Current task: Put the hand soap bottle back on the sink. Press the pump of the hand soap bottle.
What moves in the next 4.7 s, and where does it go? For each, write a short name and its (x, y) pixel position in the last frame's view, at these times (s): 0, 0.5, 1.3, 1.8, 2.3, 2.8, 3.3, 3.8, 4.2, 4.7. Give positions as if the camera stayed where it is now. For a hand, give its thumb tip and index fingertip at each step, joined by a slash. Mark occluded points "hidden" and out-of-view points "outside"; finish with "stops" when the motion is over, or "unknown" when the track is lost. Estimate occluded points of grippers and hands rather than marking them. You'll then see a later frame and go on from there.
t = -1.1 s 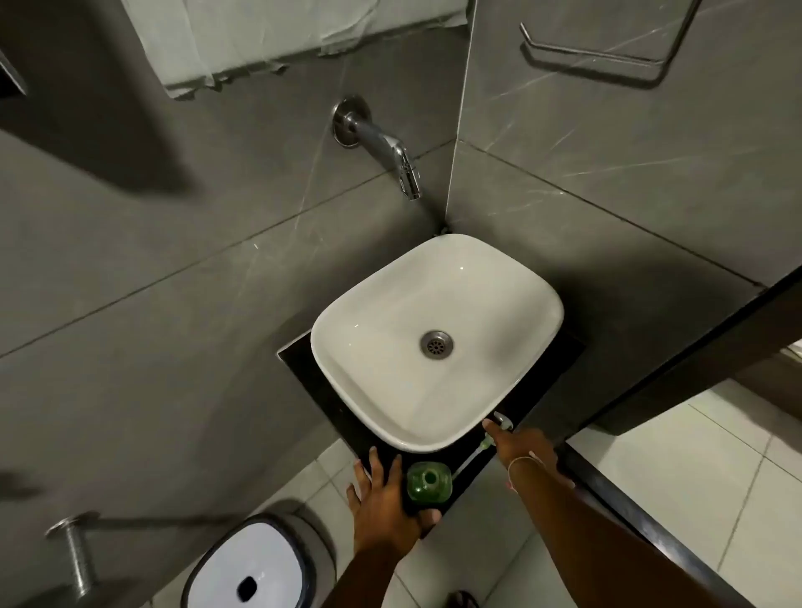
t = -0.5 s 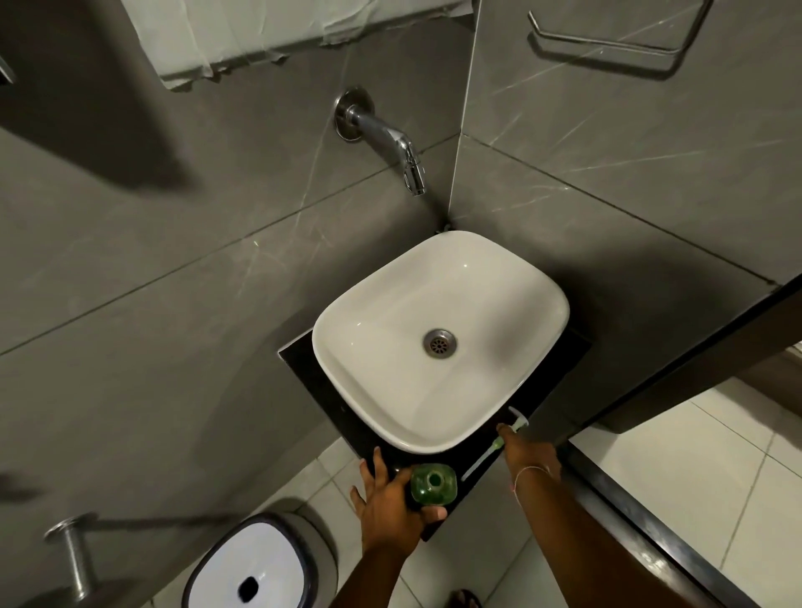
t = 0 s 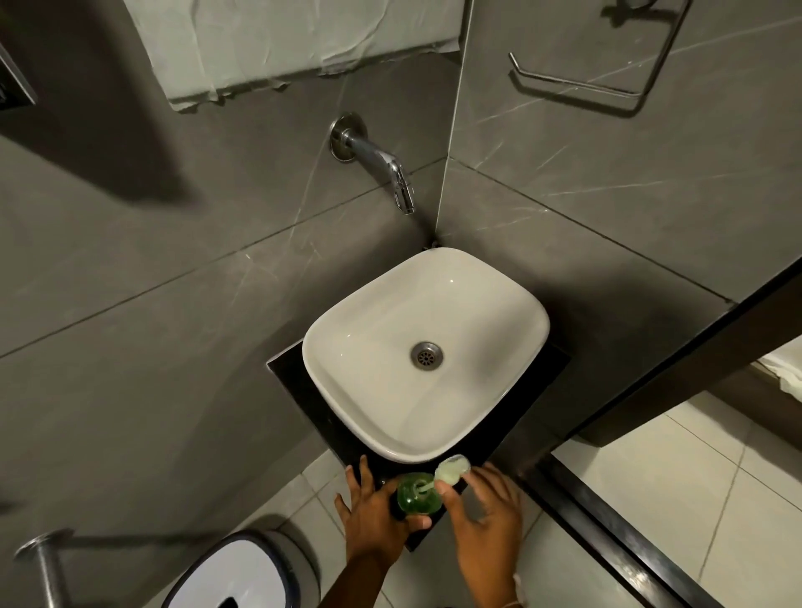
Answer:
white soap pump with dip tube: (450, 471) (422, 486) (426, 483) (423, 486) (420, 492) (424, 482) (425, 486) (423, 490) stops
left hand: (430, 522)/(409, 478) (418, 516)/(404, 478) (406, 513)/(403, 488) (405, 512)/(403, 475) (407, 515)/(403, 477) (404, 514)/(403, 475) (407, 518)/(402, 478) (415, 515)/(404, 477) (407, 513)/(399, 472) (423, 515)/(401, 471)
right hand: (435, 495)/(451, 480) (408, 503)/(425, 477) (389, 494)/(432, 489) (394, 497)/(427, 486) (405, 500)/(419, 481) (397, 502)/(428, 493) (395, 499)/(425, 486) (407, 502)/(416, 475) (398, 504)/(425, 496) (432, 477)/(432, 472)

